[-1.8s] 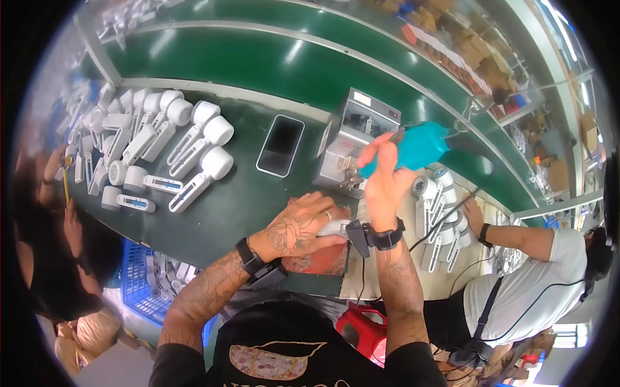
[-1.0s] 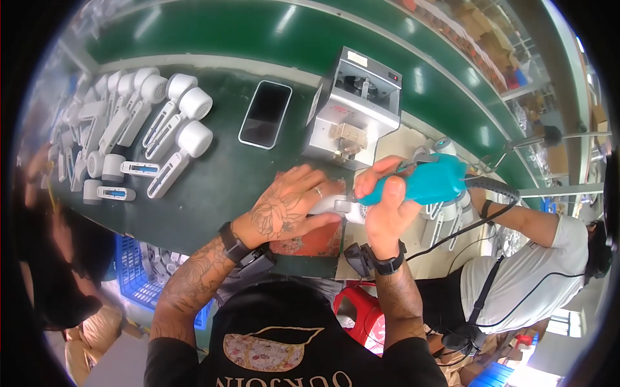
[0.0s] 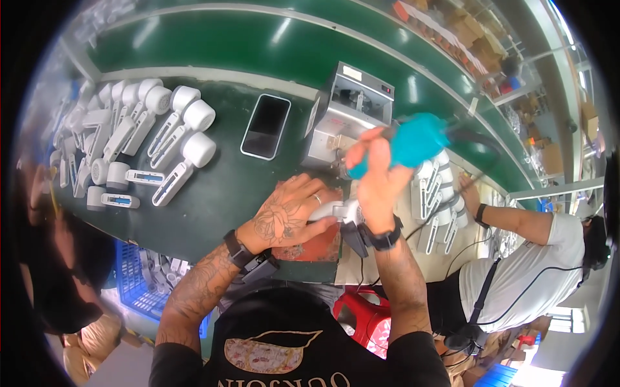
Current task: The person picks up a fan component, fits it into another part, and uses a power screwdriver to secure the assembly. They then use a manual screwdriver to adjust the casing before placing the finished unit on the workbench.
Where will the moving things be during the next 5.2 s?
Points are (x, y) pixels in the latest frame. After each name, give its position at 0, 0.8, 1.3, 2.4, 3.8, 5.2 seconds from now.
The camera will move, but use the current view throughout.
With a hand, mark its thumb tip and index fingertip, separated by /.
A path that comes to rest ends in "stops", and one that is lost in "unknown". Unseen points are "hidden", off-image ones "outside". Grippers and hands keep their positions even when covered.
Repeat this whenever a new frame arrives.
teal power screwdriver: (404, 145) (412, 211) (447, 259) (416, 265) (424, 264) (420, 219)
white handheld fan: (332, 210) (335, 210) (327, 234) (101, 112) hidden hidden
white handheld fan: hidden hidden hidden hidden (366, 224) (341, 227)
left hand: (332, 222)/(338, 197) (331, 216)/(341, 192) (302, 244)/(306, 220) (105, 111)/(103, 99) (349, 231)/(365, 207) (334, 232)/(340, 212)
right hand: (383, 140)/(370, 138) (386, 212)/(374, 198) (469, 268)/(438, 231) (416, 273)/(396, 243) (412, 272)/(396, 245) (418, 226)/(388, 190)

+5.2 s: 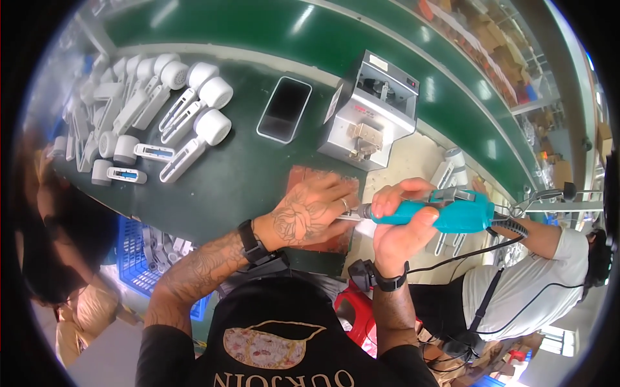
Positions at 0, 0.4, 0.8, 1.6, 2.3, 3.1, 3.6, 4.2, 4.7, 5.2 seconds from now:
teal power screwdriver: (436, 213) (436, 216) (438, 218) (426, 126) (433, 182) (425, 129) (437, 201) (425, 210) (429, 189) (437, 280)
white handheld fan: (352, 217) (353, 217) (352, 218) (348, 206) (352, 203) (348, 201) (350, 198) (348, 201) (347, 196) (110, 122)
left hand: (344, 221)/(352, 200) (346, 222)/(344, 208) (344, 226)/(342, 210) (347, 218)/(357, 188) (347, 215)/(357, 188) (345, 212)/(356, 186) (343, 206)/(357, 183) (339, 211)/(354, 187) (340, 208)/(351, 189) (112, 141)/(116, 133)
right hand: (435, 219)/(405, 181) (431, 223)/(401, 175) (433, 231)/(399, 177) (407, 113)/(394, 111) (413, 174)/(395, 164) (405, 116)/(393, 115) (422, 200)/(403, 176) (401, 205)/(390, 192) (386, 198)/(388, 182) (441, 290)/(420, 258)

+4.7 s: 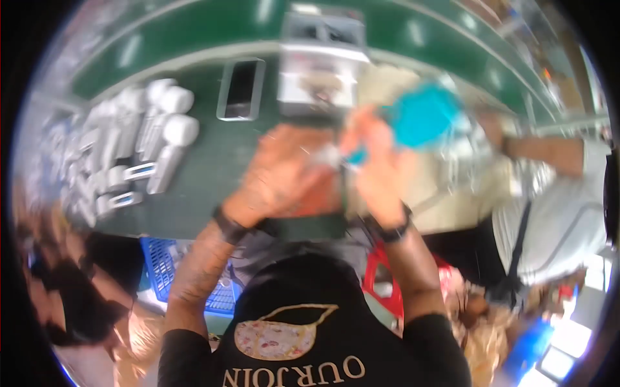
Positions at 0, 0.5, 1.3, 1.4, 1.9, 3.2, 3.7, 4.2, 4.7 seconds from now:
teal power screwdriver: (409, 122) (446, 228) (427, 214) (443, 225) (464, 252) (470, 228) (452, 207) (416, 194) (444, 207)
white handheld fan: (326, 156) (100, 160) hidden hidden hidden hidden hidden hidden hidden
white handheld fan: hidden hidden (457, 101) (457, 101) (440, 100) (416, 58) outside outside outside
left hand: (323, 170)/(328, 147) (106, 174)/(108, 167) (233, 95)/(232, 70) (380, 140)/(386, 111) (452, 142)/(446, 109) (406, 47)/(402, 58) outside outside outside
right hand: (359, 145)/(361, 128) (451, 240)/(421, 205) (406, 226)/(400, 189) (417, 232)/(412, 197) (443, 259)/(446, 225) (461, 240)/(445, 200) (445, 216)/(428, 190) (443, 205)/(424, 176) (434, 217)/(422, 184)

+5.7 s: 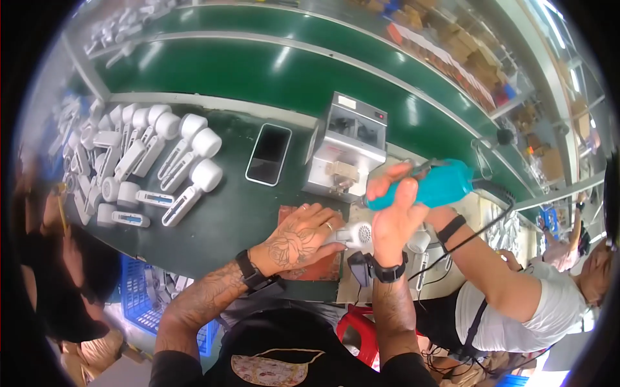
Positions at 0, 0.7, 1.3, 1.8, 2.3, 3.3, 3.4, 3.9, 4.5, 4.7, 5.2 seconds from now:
teal power screwdriver: (426, 188) (410, 193) (400, 206) (410, 168) (418, 198) (425, 254) (436, 265) (414, 258) (408, 273) (408, 274) (412, 281)
white handheld fan: (344, 236) (338, 234) (337, 234) (338, 232) (338, 232) (347, 246) (344, 252) (143, 169) (123, 131) (126, 130) hidden
left hand: (338, 246)/(342, 222) (334, 246)/(338, 220) (334, 247)/(336, 223) (332, 244)/(337, 221) (328, 238)/(338, 216) (333, 255)/(342, 236) (331, 259)/(338, 241) (151, 187)/(138, 170) (127, 137)/(118, 129) (131, 141)/(121, 133) (163, 132)/(152, 109)
right hand: (410, 179)/(392, 171) (383, 184)/(371, 179) (376, 205)/(364, 200) (385, 160)/(372, 158) (383, 189)/(372, 185) (413, 257)/(396, 237) (437, 271)/(414, 242) (419, 262)/(412, 257) (395, 278)/(378, 259) (397, 278)/(382, 255) (382, 276)/(388, 263)

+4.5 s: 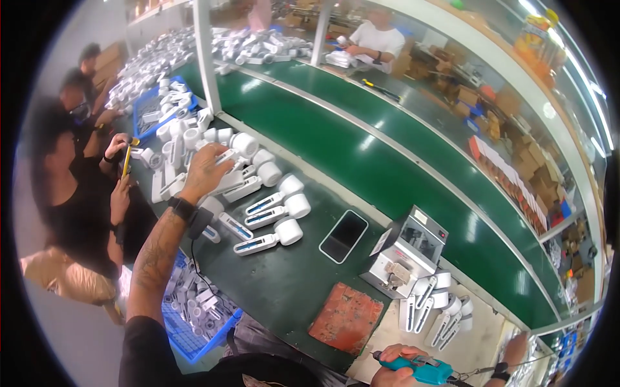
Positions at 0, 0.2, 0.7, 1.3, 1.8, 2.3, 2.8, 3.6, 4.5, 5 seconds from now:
teal power screwdriver: (417, 368) (417, 368) (417, 375) outside (423, 368) (420, 365) (458, 338) (443, 308) (447, 286) (447, 309)
white handheld fan: (409, 305) (409, 305) (409, 305) (410, 298) (402, 317) (374, 321) (377, 320) stops
left hand: (232, 162)/(226, 151) (233, 167)/(226, 155) (270, 181)/(268, 157) (409, 329)/(414, 315) (369, 332)/(393, 313) (366, 325)/(381, 308) (369, 317)/(377, 307) stops
right hand: (405, 368)/(397, 350) (406, 368)/(402, 347) (394, 364)/(404, 356) outside/(401, 378) (406, 372)/(410, 349) (405, 355)/(404, 344) (462, 337)/(441, 319) (429, 302)/(419, 291) (430, 275)/(423, 270) (426, 298)/(418, 290)

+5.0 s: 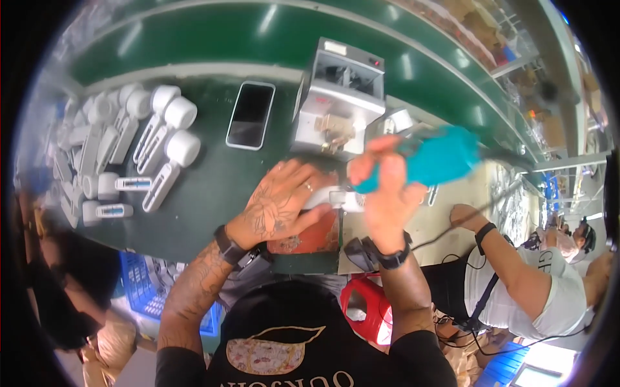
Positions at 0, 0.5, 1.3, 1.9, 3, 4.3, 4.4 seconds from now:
teal power screwdriver: (423, 163) (408, 186) (425, 195) (421, 190) (428, 188) (411, 189) (410, 187)
right hand: (387, 155)/(371, 145) (378, 188)/(366, 176) (416, 194)/(391, 159) (396, 188)/(380, 163) (405, 192)/(389, 161) (389, 189)/(372, 170) (387, 187)/(371, 172)

